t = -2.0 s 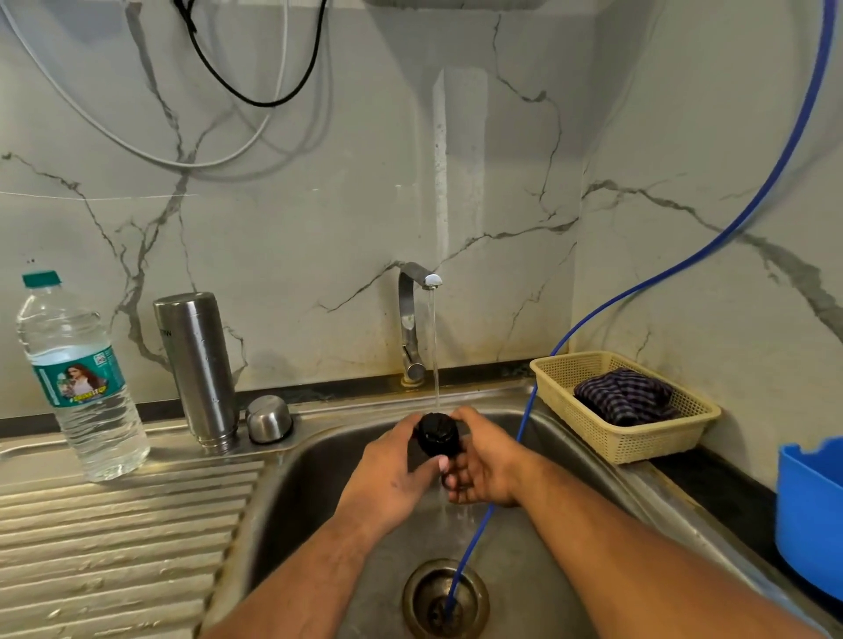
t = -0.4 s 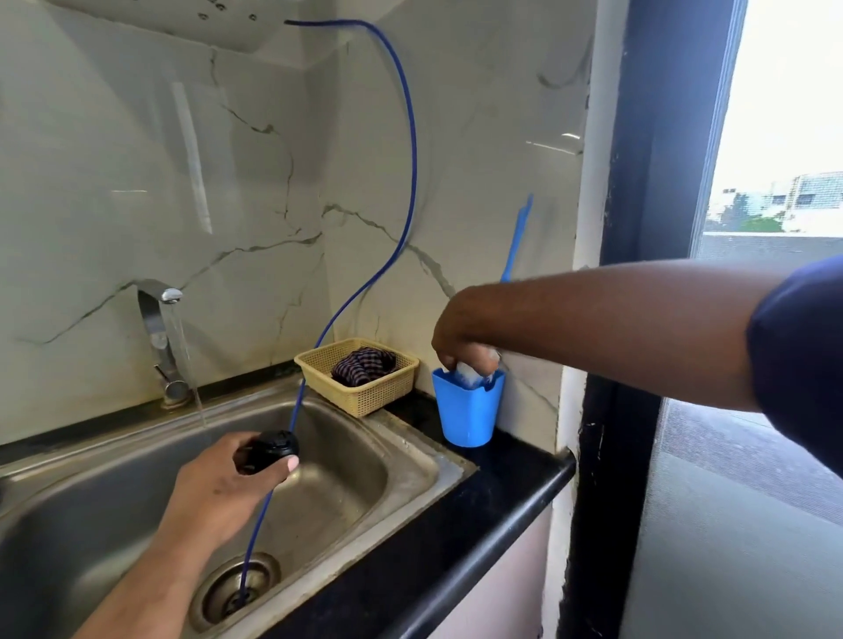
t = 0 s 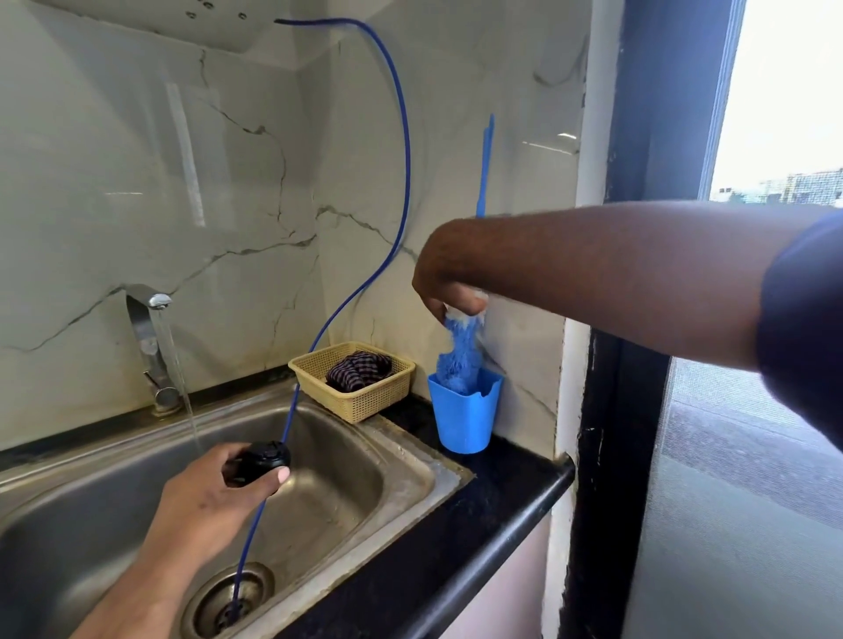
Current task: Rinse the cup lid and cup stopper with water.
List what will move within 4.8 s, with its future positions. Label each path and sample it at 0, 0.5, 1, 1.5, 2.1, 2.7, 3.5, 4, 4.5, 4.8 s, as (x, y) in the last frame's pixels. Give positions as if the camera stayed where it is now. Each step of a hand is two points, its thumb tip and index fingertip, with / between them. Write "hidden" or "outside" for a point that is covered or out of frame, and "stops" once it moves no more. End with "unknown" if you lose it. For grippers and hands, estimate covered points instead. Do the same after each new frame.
black cup stopper: (258, 462) (252, 459) (49, 506) (69, 501) (59, 489) (71, 476) (59, 469) (70, 456) (71, 460) (76, 474)
blue bottle brush: hidden hidden (189, 406) (156, 459) (139, 452) (151, 443) (135, 430) (140, 422) (138, 429) (126, 446)
left hand: (287, 468)/(255, 447) (285, 467)/(252, 454) (64, 479)/(78, 481) (122, 497)/(104, 465) (116, 483)/(103, 457) (122, 468)/(110, 450) (15, 448)/(85, 431) (44, 437)/(88, 424) outside/(89, 419) outside/(82, 421)

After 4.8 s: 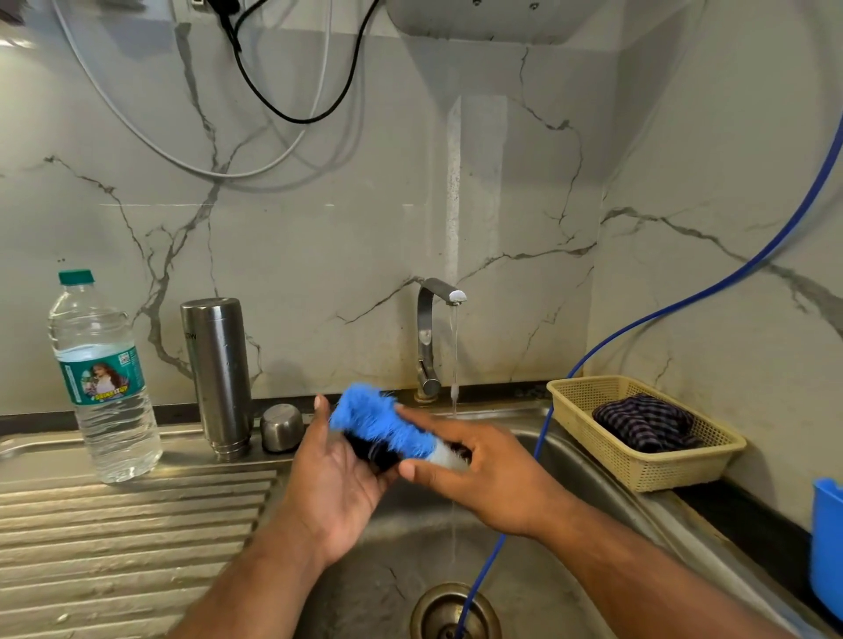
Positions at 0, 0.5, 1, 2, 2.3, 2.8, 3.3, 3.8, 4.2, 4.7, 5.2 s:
black cup stopper: (375, 451) (384, 442) (381, 435) (380, 438) (379, 443) (386, 439) (387, 447) (370, 443) (382, 446) (381, 443) (381, 451)
blue bottle brush: (421, 444) (443, 430) (437, 426) (433, 430) (433, 435) (439, 429) (438, 434) (437, 436) (447, 434) stops
left hand: (322, 397)/(384, 401) (359, 420)/(394, 417) (376, 419)/(392, 414) (378, 417)/(394, 410) (353, 403)/(397, 405) (381, 419)/(398, 418) (369, 423)/(396, 419) (344, 395)/(388, 406) (413, 469)/(398, 423) (405, 469)/(395, 422) (412, 472)/(398, 428)
right hand: (410, 457)/(406, 397) (423, 438)/(428, 388) (424, 440)/(423, 390) (419, 442)/(418, 392) (417, 447)/(415, 398) (423, 444)/(421, 396) (422, 445)/(421, 401) (423, 449)/(420, 400) (427, 446)/(425, 396) (431, 450)/(427, 397) (439, 446)/(429, 400)

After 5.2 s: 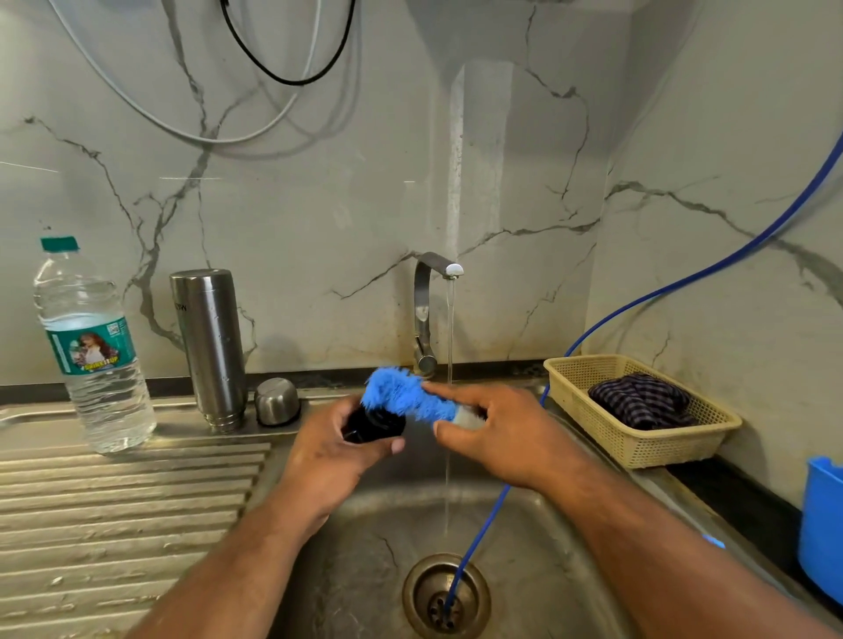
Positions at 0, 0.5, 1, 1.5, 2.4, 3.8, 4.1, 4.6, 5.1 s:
black cup stopper: (374, 424) (367, 423) (370, 413) (361, 427) (366, 398) (379, 395) (375, 394) (371, 395) (375, 400)
left hand: (405, 445)/(391, 402) (399, 437)/(387, 398) (402, 429)/(386, 392) (404, 432)/(394, 400) (351, 382)/(373, 379) (366, 387)/(380, 376) (374, 401)/(369, 375) (367, 398)/(372, 377) (364, 391)/(377, 382)
right hand: (432, 420)/(423, 375) (414, 429)/(407, 382) (438, 413)/(427, 371) (418, 429)/(408, 381) (428, 409)/(420, 361) stops

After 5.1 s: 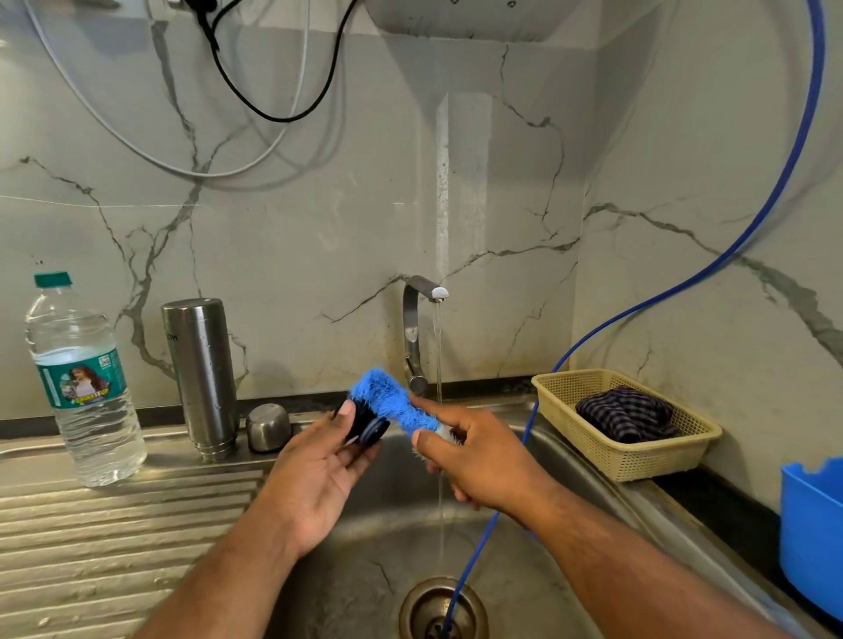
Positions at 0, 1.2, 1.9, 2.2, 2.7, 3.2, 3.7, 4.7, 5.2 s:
black cup stopper: (365, 423) (360, 425) (352, 420) (361, 417) (370, 427) (346, 431) (349, 441) (360, 434) (325, 420)
blue bottle brush: (425, 423) (415, 423) (419, 420) (431, 417) (438, 416) (405, 429) (418, 427) (410, 423) (427, 429)
left hand: (353, 415)/(367, 404) (354, 419)/(359, 401) (367, 426)/(358, 398) (373, 442)/(366, 398) (378, 455)/(378, 409) (332, 406)/(362, 404) (336, 406)/(382, 409) (349, 405)/(386, 406) (311, 396)/(352, 400)
right hand: (412, 429)/(406, 385) (409, 432)/(403, 388) (409, 429)/(405, 386) (419, 424)/(415, 383) (422, 424)/(415, 382) (395, 441)/(387, 384) (407, 441)/(392, 387) (392, 439)/(386, 380) (418, 440)/(402, 396)

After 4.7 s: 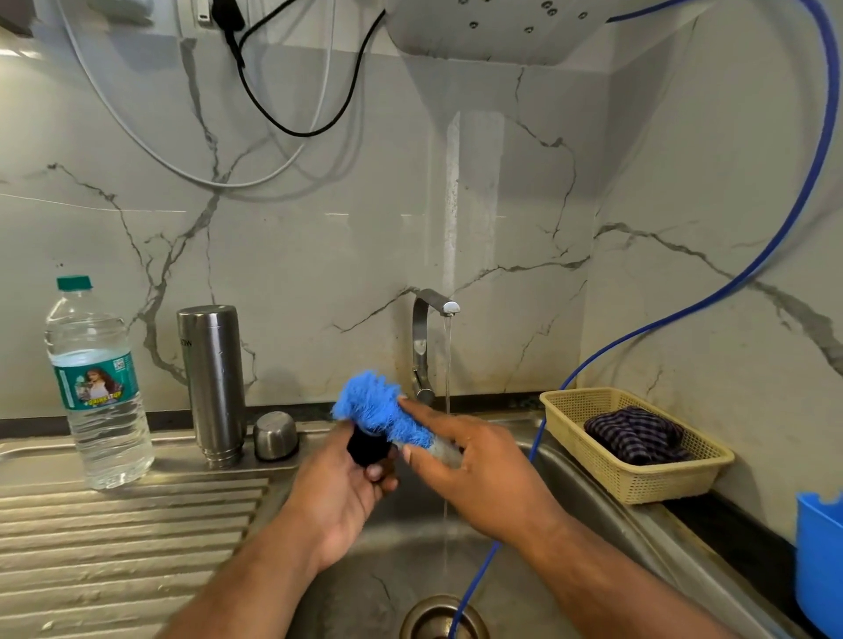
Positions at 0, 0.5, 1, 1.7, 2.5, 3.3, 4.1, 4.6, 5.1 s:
black cup stopper: (369, 447) (335, 432) (343, 442) (357, 440) (377, 440) (354, 444) (367, 460) (360, 445) (360, 459)
blue bottle brush: (420, 437) (437, 444) (436, 438) (441, 435) (445, 434) (432, 441) (422, 445) (436, 438) (432, 453)
left hand: (359, 417)/(395, 419) (321, 407)/(362, 412) (329, 409)/(365, 427) (342, 411)/(377, 423) (364, 418)/(391, 414) (337, 415)/(373, 420) (357, 434)/(385, 429) (344, 417)/(379, 420) (349, 427)/(383, 430)
right hand: (402, 453)/(397, 393) (428, 455)/(412, 410) (427, 449)/(419, 400) (436, 446)/(423, 402) (437, 440)/(430, 401) (419, 450)/(409, 406) (415, 454)/(402, 410) (424, 445)/(416, 402) (422, 456)/(407, 415)

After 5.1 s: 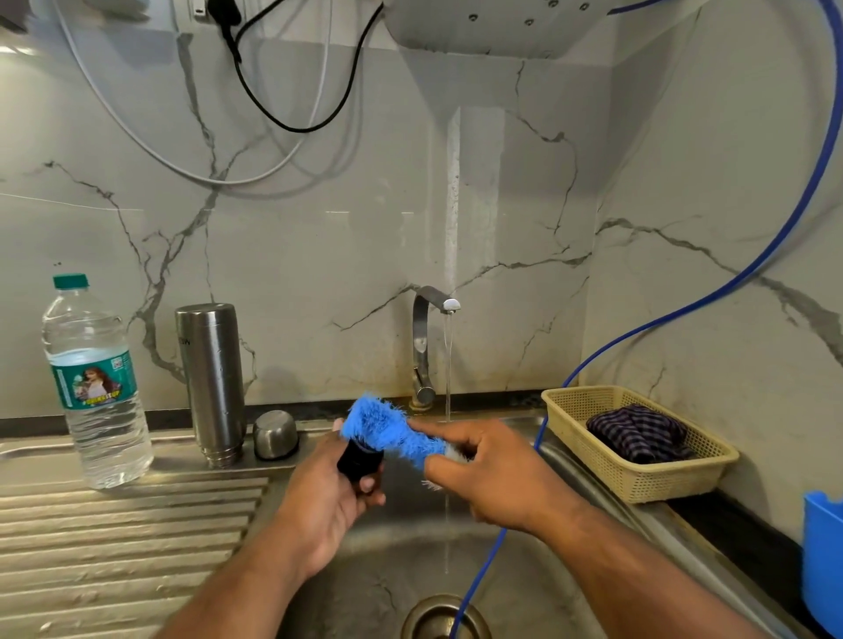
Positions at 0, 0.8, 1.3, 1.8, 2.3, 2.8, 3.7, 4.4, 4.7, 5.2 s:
black cup stopper: (360, 458) (360, 448) (352, 424) (378, 419) (365, 422) (383, 439) (381, 430) (348, 430) (348, 424) (362, 426)
blue bottle brush: (432, 452) (437, 442) (438, 433) (461, 429) (455, 448) (455, 434) (460, 432) (436, 444) (435, 445) (444, 462)
left hand: (349, 426)/(382, 428) (354, 433)/(354, 410) (364, 431)/(347, 404) (392, 441)/(373, 402) (393, 449)/(356, 407) (400, 455)/(376, 416) (393, 459)/(372, 415) (378, 444)/(330, 417) (379, 443)/(322, 413) (393, 443)/(341, 419)
right hand: (422, 455)/(407, 414) (429, 452)/(410, 407) (428, 445)/(416, 397) (454, 442)/(441, 395) (445, 454)/(430, 420) (449, 441)/(433, 398) (459, 444)/(439, 398) (429, 445)/(416, 408) (428, 449)/(422, 406) (437, 461)/(429, 429)

